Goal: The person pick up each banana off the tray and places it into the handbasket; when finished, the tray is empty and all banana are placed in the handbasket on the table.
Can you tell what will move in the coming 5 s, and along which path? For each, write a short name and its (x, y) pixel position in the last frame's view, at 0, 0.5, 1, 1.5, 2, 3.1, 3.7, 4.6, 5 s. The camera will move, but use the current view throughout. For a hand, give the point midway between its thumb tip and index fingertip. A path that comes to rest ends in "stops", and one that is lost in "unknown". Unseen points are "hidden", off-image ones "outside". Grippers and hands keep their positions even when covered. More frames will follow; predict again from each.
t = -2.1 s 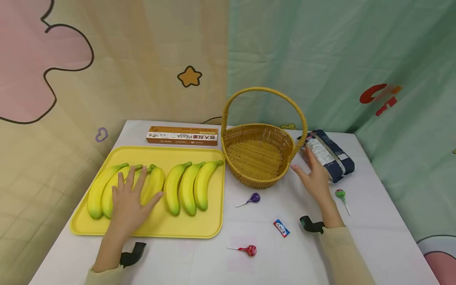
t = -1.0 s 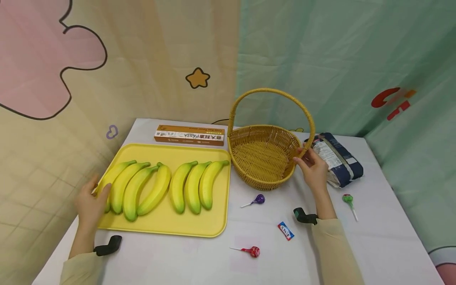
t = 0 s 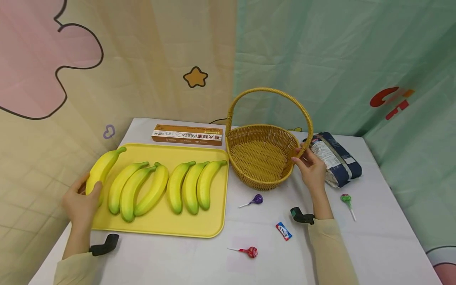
yellow banana: (100, 169) (192, 139) (250, 131) (251, 135) (248, 138) (247, 144) stops
yellow banana: (119, 183) (119, 183) (119, 183) (119, 183) (119, 183) (119, 183) (119, 183) (125, 164) (206, 140)
left hand: (90, 177) (182, 145) (242, 134) (244, 137) (243, 138) (164, 146) (112, 170) (119, 166) (199, 145)

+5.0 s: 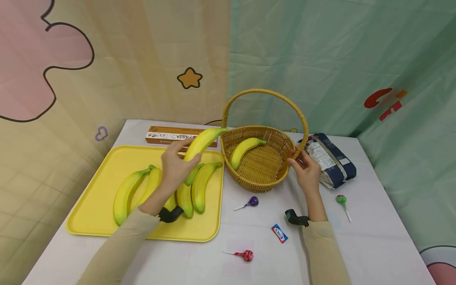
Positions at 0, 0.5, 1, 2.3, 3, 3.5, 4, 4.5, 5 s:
yellow banana: (200, 142) (254, 142) (256, 146) (251, 154) stops
yellow banana: (125, 193) (125, 193) (125, 193) (125, 193) (125, 193) (125, 188) (158, 159) (247, 148) (266, 150)
left hand: (194, 147) (251, 145) (251, 149) (164, 154) (121, 185) (118, 189) (156, 159) (248, 145) (265, 149)

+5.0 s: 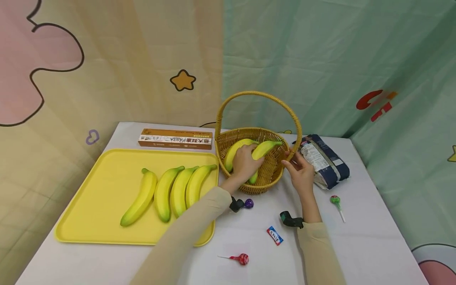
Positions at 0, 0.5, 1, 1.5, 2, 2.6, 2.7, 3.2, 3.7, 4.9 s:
yellow banana: (260, 152) (259, 155) (259, 159) (254, 164) stops
yellow banana: (144, 199) (144, 199) (144, 199) (144, 199) (144, 199) (144, 191) (143, 190) (188, 161) (265, 155) (269, 168)
left hand: (259, 151) (256, 155) (261, 154) (171, 161) (126, 181) (140, 195) (139, 194) (186, 164) (261, 160) (260, 164)

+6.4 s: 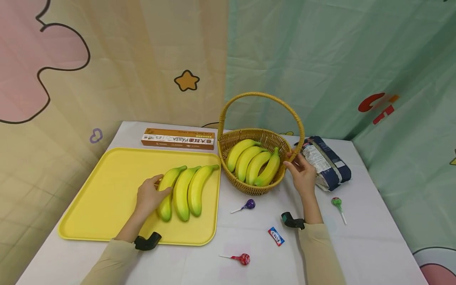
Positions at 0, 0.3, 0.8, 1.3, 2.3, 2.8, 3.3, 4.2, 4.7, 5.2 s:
yellow banana: (166, 189) (164, 177) (224, 144) (240, 138) (236, 144) stops
yellow banana: (181, 192) (181, 192) (181, 192) (181, 192) (181, 192) (181, 192) (182, 188) (241, 145) (248, 148) (245, 153)
left hand: (163, 183) (160, 173) (223, 141) (239, 138) (189, 150) (172, 172) (179, 184) (239, 144) (247, 149) (241, 151)

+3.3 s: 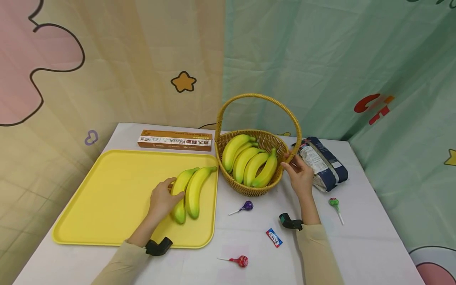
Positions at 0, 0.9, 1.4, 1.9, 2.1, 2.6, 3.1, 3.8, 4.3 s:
yellow banana: (179, 191) (238, 146) (246, 149) (243, 154) (245, 161) (245, 161) (245, 161) (245, 161) hidden
yellow banana: (194, 189) (194, 189) (194, 189) (194, 189) (194, 189) (194, 189) (196, 188) (218, 159) (262, 151)
left hand: (176, 186) (237, 145) (244, 150) (239, 153) (216, 151) (183, 162) (193, 181) (216, 154) (260, 151)

